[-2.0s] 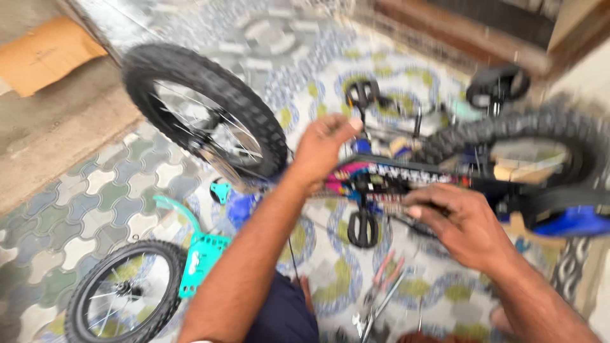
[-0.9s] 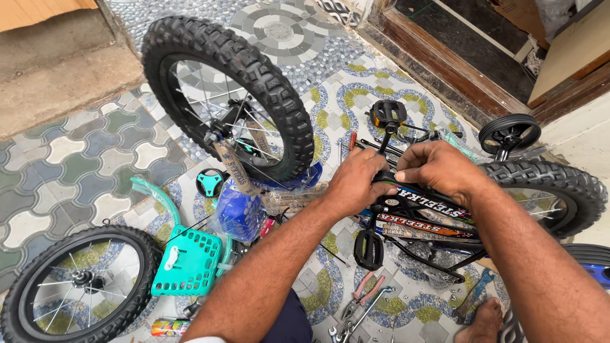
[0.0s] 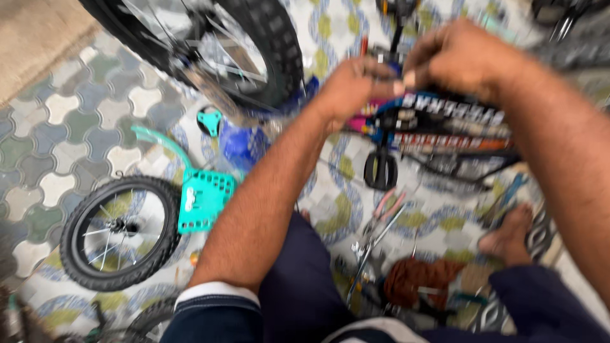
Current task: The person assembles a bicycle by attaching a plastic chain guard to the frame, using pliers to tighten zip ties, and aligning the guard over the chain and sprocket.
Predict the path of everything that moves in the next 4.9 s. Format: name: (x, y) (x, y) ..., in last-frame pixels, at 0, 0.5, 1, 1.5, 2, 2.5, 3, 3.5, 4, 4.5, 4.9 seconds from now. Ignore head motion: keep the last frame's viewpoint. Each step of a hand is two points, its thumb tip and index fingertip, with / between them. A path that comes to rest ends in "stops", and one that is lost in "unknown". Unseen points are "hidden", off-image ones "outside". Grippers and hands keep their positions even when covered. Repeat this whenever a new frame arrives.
printed plastic chain guard: (434, 122) (436, 122) (439, 121) (468, 111) (463, 102) (463, 122) (474, 143) (417, 219) (443, 213) (432, 218) (432, 218)

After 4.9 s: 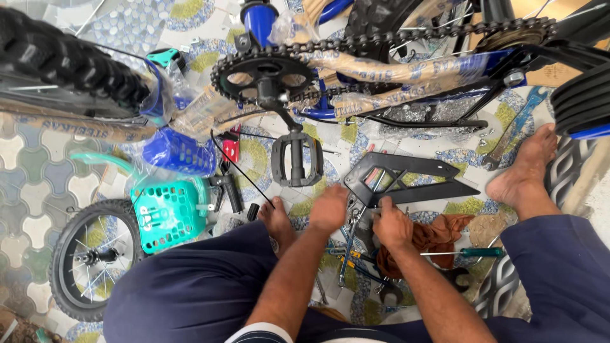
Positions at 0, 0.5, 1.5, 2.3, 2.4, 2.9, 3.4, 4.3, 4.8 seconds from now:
pink-handled pliers: (378, 180) (378, 180) (378, 180) (378, 180) (378, 180) (378, 180) (364, 165) (385, 217) (368, 123)
left hand: (340, 203)/(343, 196) (365, 214)/(367, 209) (249, 55)/(238, 25) (252, 46)/(249, 24) unknown
right hand: (374, 215)/(383, 205) (387, 227)/(391, 219) (502, 122)/(537, 113) (354, 261)/(356, 228) (356, 268)/(357, 252) (336, 256)/(348, 246) (358, 188)/(354, 184) (399, 190)/(390, 194) (383, 180)/(390, 188)

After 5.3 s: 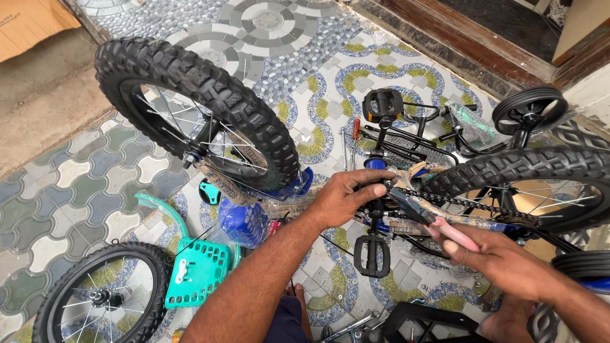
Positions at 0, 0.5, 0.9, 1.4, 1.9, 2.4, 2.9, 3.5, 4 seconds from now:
pink-handled pliers: (431, 221) (435, 221) (427, 223) (425, 224) (416, 229) (416, 235) (438, 234) (434, 211) (436, 208)
left hand: (383, 190)/(391, 177) (386, 189)/(394, 176) (385, 190)/(392, 176) (384, 189)/(392, 170) (386, 188)/(393, 173) (386, 188)/(394, 173) (389, 188)/(393, 174) (395, 208)/(390, 175) (396, 203)/(391, 178)
right hand: (437, 247)/(432, 231) (450, 248)/(446, 225) (432, 250)/(435, 237) (434, 249)/(438, 236) (418, 255)/(424, 241) (419, 260)/(429, 269) (448, 261)/(442, 233) (468, 240)/(465, 204) (475, 222)/(464, 198)

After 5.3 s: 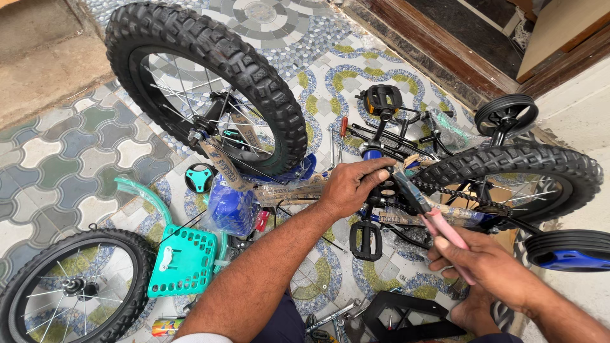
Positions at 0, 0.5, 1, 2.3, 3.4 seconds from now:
pink-handled pliers: (429, 214) (422, 219) (417, 220) (452, 176) (362, 320)
left hand: (389, 175)/(394, 163) (387, 173)/(392, 162) (387, 174)/(391, 162) (393, 185)/(386, 160) (386, 180)/(382, 167)
right hand: (441, 239)/(433, 238) (437, 234)/(421, 239) (419, 243)/(412, 246) (480, 206)/(469, 169) (360, 337)/(360, 330)

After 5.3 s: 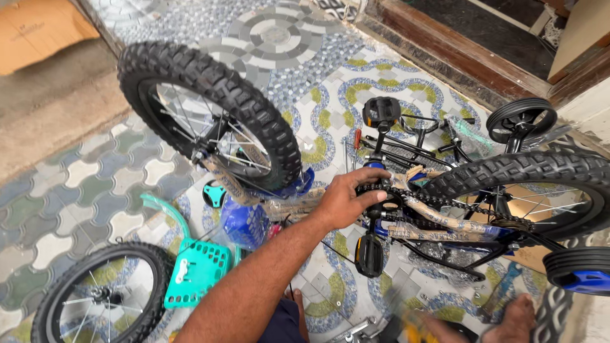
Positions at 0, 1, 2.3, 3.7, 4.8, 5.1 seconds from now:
yellow and black pliers: (410, 322) (426, 256) (425, 212) (406, 208) stops
left hand: (383, 198)/(384, 176) (383, 195)/(385, 176) (447, 217)/(433, 203) (407, 184)/(418, 190) (414, 186)/(424, 194) (413, 188)/(427, 191)
right hand: (406, 331)/(399, 309) (404, 260)/(413, 235) (440, 273)/(442, 219) (420, 260)/(447, 219) (427, 271)/(434, 230) (427, 258)/(437, 211)

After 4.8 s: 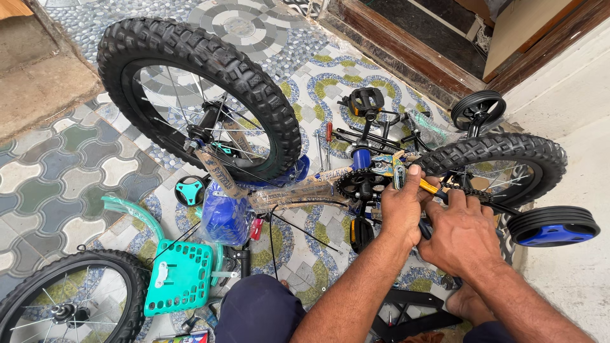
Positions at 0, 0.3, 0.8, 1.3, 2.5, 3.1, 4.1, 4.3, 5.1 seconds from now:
yellow and black pliers: (417, 188) (417, 184) (424, 186) (424, 186) (426, 207) (444, 235) (409, 203) (407, 201) (403, 285)
left hand: (415, 169)/(421, 176) (414, 170)/(424, 173) (425, 177)/(435, 173) (424, 174)/(435, 174) (380, 181)/(377, 157) (377, 171)/(376, 154) (371, 183)/(379, 163) (370, 182)/(379, 162) (387, 232)/(367, 230)
right hand: (431, 242)/(432, 206) (429, 231)/(435, 190) (429, 235)/(441, 190) (436, 229)/(439, 200) (424, 226)/(438, 214) (425, 258)/(422, 246) (407, 225)/(405, 228) (407, 223)/(409, 219) (396, 295)/(390, 298)

